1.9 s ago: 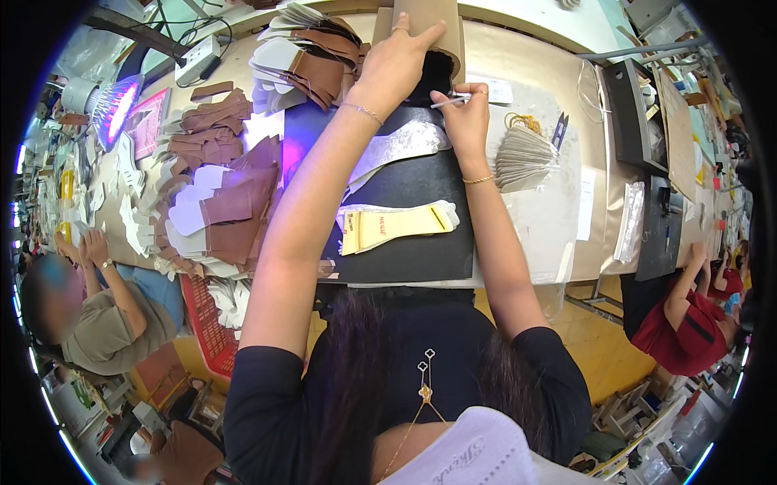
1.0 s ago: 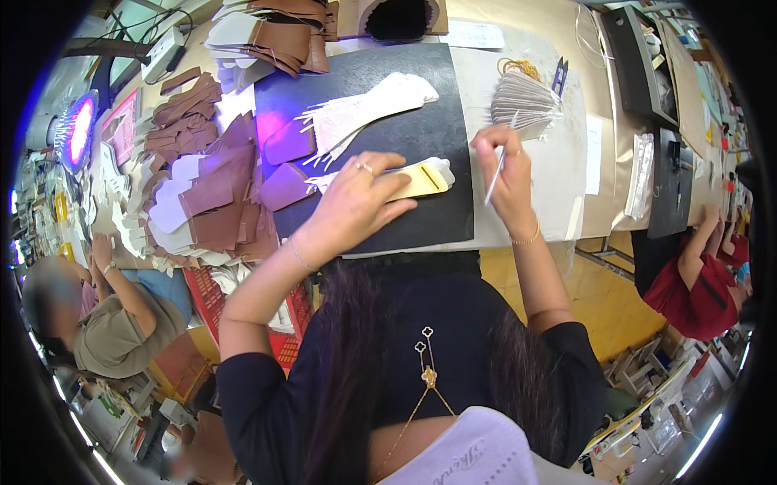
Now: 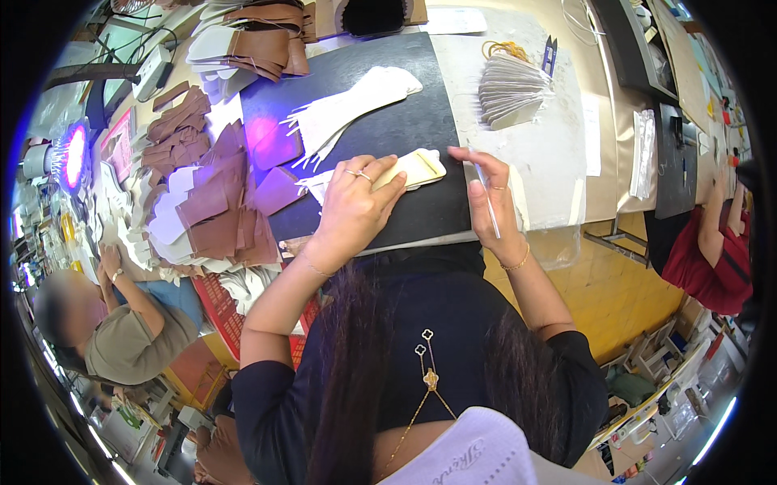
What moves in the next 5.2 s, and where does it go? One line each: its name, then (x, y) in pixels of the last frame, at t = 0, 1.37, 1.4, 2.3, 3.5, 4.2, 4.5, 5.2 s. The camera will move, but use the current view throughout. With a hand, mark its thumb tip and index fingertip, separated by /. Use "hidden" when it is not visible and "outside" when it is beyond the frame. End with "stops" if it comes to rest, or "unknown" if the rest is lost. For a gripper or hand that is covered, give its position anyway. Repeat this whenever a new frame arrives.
yellow card template: (395, 173) (315, 162) (315, 163) (381, 191) (404, 173) (409, 205) (397, 206) (322, 165)
thin silver marking pen: (487, 198) (439, 165) (438, 165) (401, 78) (473, 181) (460, 153) (453, 160) (430, 221)
white-grey fabric piece: (431, 164) (370, 190) (369, 190) (332, 117) (346, 108) stops
white-grey fabric piece: hidden hidden hidden (416, 169) (416, 169) (341, 211) (433, 204) (364, 207)
left hand: (400, 191)/(401, 176) (310, 182)/(298, 160) (312, 183)/(302, 161) (375, 212)/(373, 190) (408, 189)/(408, 172) (413, 221)/(417, 203) (390, 227)/(396, 209) (312, 180)/(308, 157)
right hand: (467, 176)/(464, 170) (425, 176)/(411, 155) (423, 177)/(410, 157) (366, 90)/(367, 75) (444, 163)/(442, 163) (439, 156)/(428, 133) (430, 174)/(424, 158) (410, 225)/(405, 217)

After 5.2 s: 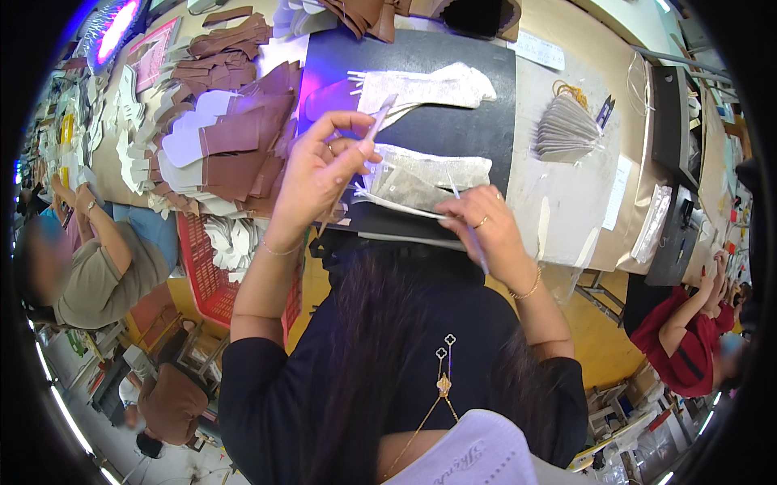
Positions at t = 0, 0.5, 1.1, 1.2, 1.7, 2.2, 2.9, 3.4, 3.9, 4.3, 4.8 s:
yellow card template: (368, 137) (323, 132) (431, 200) (429, 192) (388, 165) (428, 171) (447, 171) (458, 172) (444, 172) (356, 134) (380, 167)
thin silver marking pen: (467, 224) (510, 118) (542, 174) (526, 214) (497, 214) (512, 187) (533, 202) (501, 209) (504, 195) (458, 180) (520, 152)
white-grey fabric piece: (407, 192) (418, 98) (422, 93) (422, 93) (422, 93) (422, 93) (422, 93) (422, 93) (422, 93) (422, 93) hidden
white-grey fabric piece: hidden (466, 209) (466, 209) (466, 209) (426, 200) (469, 172) (379, 162) (379, 162) (379, 162) (406, 173) (426, 130)
left hand: (371, 146)/(370, 122) (322, 135)/(312, 98) (421, 212)/(439, 200) (412, 210)/(430, 195) (386, 185)/(395, 163) (427, 194)/(434, 179) (443, 193)/(449, 178) (442, 193)/(450, 175) (436, 189)/(438, 169) (367, 139)/(355, 106) (397, 173)/(395, 138)
right hand: (444, 223)/(446, 213) (465, 97)/(467, 93) (507, 149)/(517, 144) (490, 195)/(508, 192) (467, 203)/(484, 208) (491, 163)/(501, 163) (518, 173)/(515, 154) (475, 185)/(479, 180) (479, 180)/(485, 159) (440, 184)/(439, 165) (478, 135)/(482, 127)

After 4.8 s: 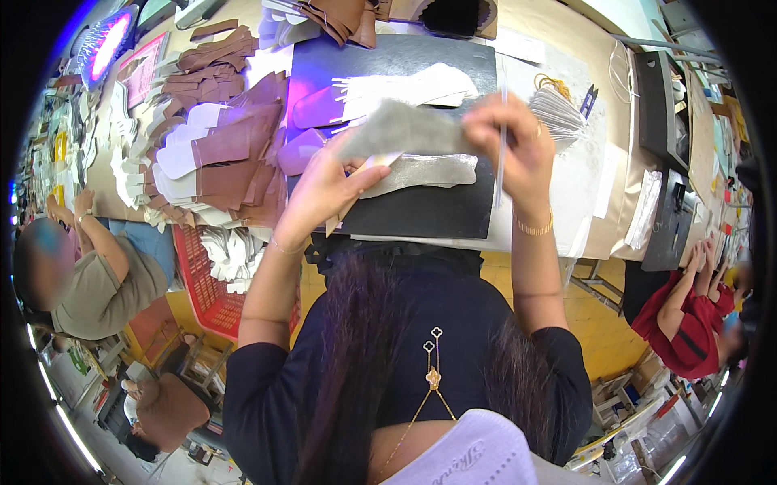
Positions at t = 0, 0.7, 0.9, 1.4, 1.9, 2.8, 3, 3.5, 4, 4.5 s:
yellow card template: (368, 170) (433, 169) (433, 169) (436, 169) (422, 150) (358, 184) (372, 187) (428, 167) stops
thin silver marking pen: (501, 145) (520, 145) (532, 176) (490, 201) (488, 178) (470, 86) (475, 88) (524, 155) (522, 182) (479, 170)
white-grey fabric piece: (407, 130) (403, 90) (403, 90) (403, 90) (403, 90) hidden hidden hidden hidden hidden
white-grey fabric piece: (419, 172) (419, 172) (419, 172) (419, 172) (419, 172) (388, 79) (404, 65) stops
left hand: (385, 174)/(381, 140) (435, 188)/(440, 173) (436, 188)/(440, 173) (436, 185)/(442, 172) (421, 168)/(421, 151) (358, 187)/(359, 171) (359, 189)/(365, 175) (423, 188)/(430, 170) stops
right hand: (459, 131)/(463, 123) (498, 137)/(503, 117) (503, 156)/(505, 136) (463, 178)/(466, 174) (461, 170)/(465, 146) (439, 76)/(440, 63) (452, 77)/(461, 55) (500, 142)/(508, 125) (500, 156)/(499, 135) (446, 175)/(455, 175)

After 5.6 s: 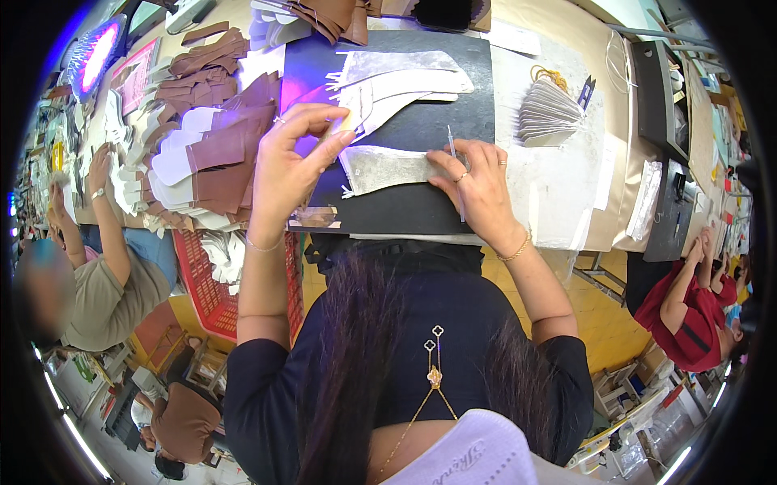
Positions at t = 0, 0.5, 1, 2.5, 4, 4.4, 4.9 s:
yellow card template: (340, 127) (350, 138) (301, 146) (429, 165) (403, 137) (412, 160) (392, 180)
thin silver marking pen: (455, 170) (446, 187) (474, 84) (480, 164) (459, 171) (466, 195) (498, 152)
white-grey fabric piece: (391, 167) (397, 207) (383, 107) (398, 86) stops
white-grey fabric piece: hidden (395, 169) (395, 169) (395, 169) (406, 176) (396, 212) (375, 155)
left hand: (347, 136)/(340, 114) (360, 137)/(365, 112) (311, 125)/(307, 105) (425, 182)/(428, 170) (403, 157)/(399, 135) (410, 181)/(409, 157) (403, 188)/(403, 162)
right hand: (439, 179)/(435, 159) (439, 184)/(438, 181) (437, 85)/(437, 76) (452, 165)/(458, 168) (448, 174)/(445, 173) (456, 192)/(453, 193) (462, 157)/(466, 153)

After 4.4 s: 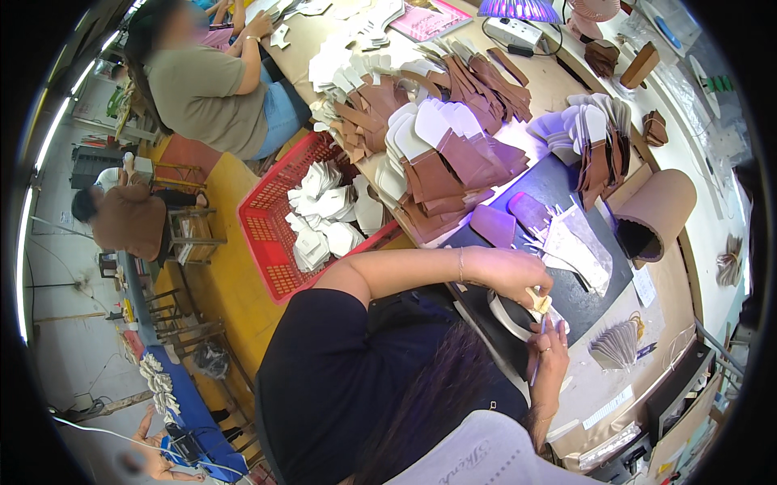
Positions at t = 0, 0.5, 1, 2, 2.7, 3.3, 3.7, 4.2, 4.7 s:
yellow card template: (538, 299) (520, 299) (531, 295) (542, 311) (541, 316) (539, 257) (523, 283) (530, 298) (543, 311)
thin silver marking pen: (539, 348) (594, 345) (606, 299) (585, 353) (577, 354) (536, 333) (574, 344) (609, 299) (604, 340)
white-grey fabric piece: (510, 321) (566, 294) (581, 255) (580, 255) (580, 255) (580, 255) (580, 255) hidden hidden
white-grey fabric piece: hidden hidden (549, 326) (549, 326) (549, 326) (527, 295) (523, 330) (577, 246) (582, 251)
left hand: (526, 310)/(535, 295) (520, 311)/(534, 296) (519, 310)/(533, 302) (528, 318)/(541, 316) (527, 322)/(539, 317) (538, 270)/(547, 255) (519, 293)/(530, 280) (519, 312)/(532, 303) (532, 321)/(540, 316)
right hand: (533, 340)/(535, 340) (577, 331)/(581, 331) (592, 285)/(608, 275) (576, 335)/(575, 329) (571, 324)/(576, 325) (526, 331)/(532, 326) (552, 338)/(557, 332) (603, 275)/(621, 268) (597, 322)/(611, 316)

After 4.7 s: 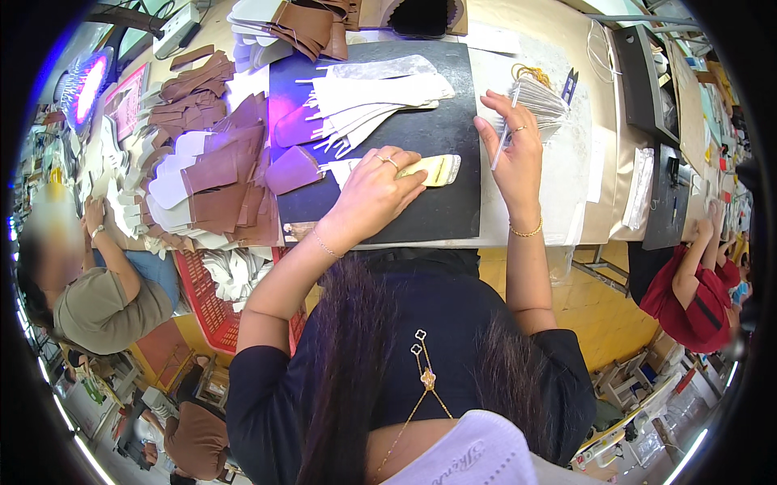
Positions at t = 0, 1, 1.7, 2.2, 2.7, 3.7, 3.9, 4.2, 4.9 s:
yellow card template: (419, 170) (418, 171) (338, 139) (377, 178) (400, 173) (424, 170) (424, 171) (425, 171) (342, 140)
thin silver marking pen: (505, 126) (488, 162) (439, 173) (456, 176) (474, 98) (480, 166) (471, 168) (485, 153) (436, 184)
white-grey fabric piece: (452, 169) (452, 169) (383, 181) (371, 224) (371, 93) stops
white-grey fabric piece: hidden hidden hidden (345, 173) (345, 173) (345, 173) (345, 173) (345, 173) (383, 179)
left hand: (420, 188)/(421, 176) (417, 189)/(419, 176) (348, 160)/(345, 138) (382, 190)/(382, 167) (403, 194)/(405, 176) (419, 189)/(423, 176) (419, 188)/(422, 176) (419, 189)/(422, 176) (347, 162)/(344, 137)
right hand: (477, 120)/(484, 100) (460, 145)/(459, 129) (426, 183)/(426, 172) (426, 196)/(426, 185) (442, 99)/(456, 77) (452, 167)/(454, 170) (441, 174)/(447, 176) (455, 146)/(458, 141) (428, 186)/(425, 176)

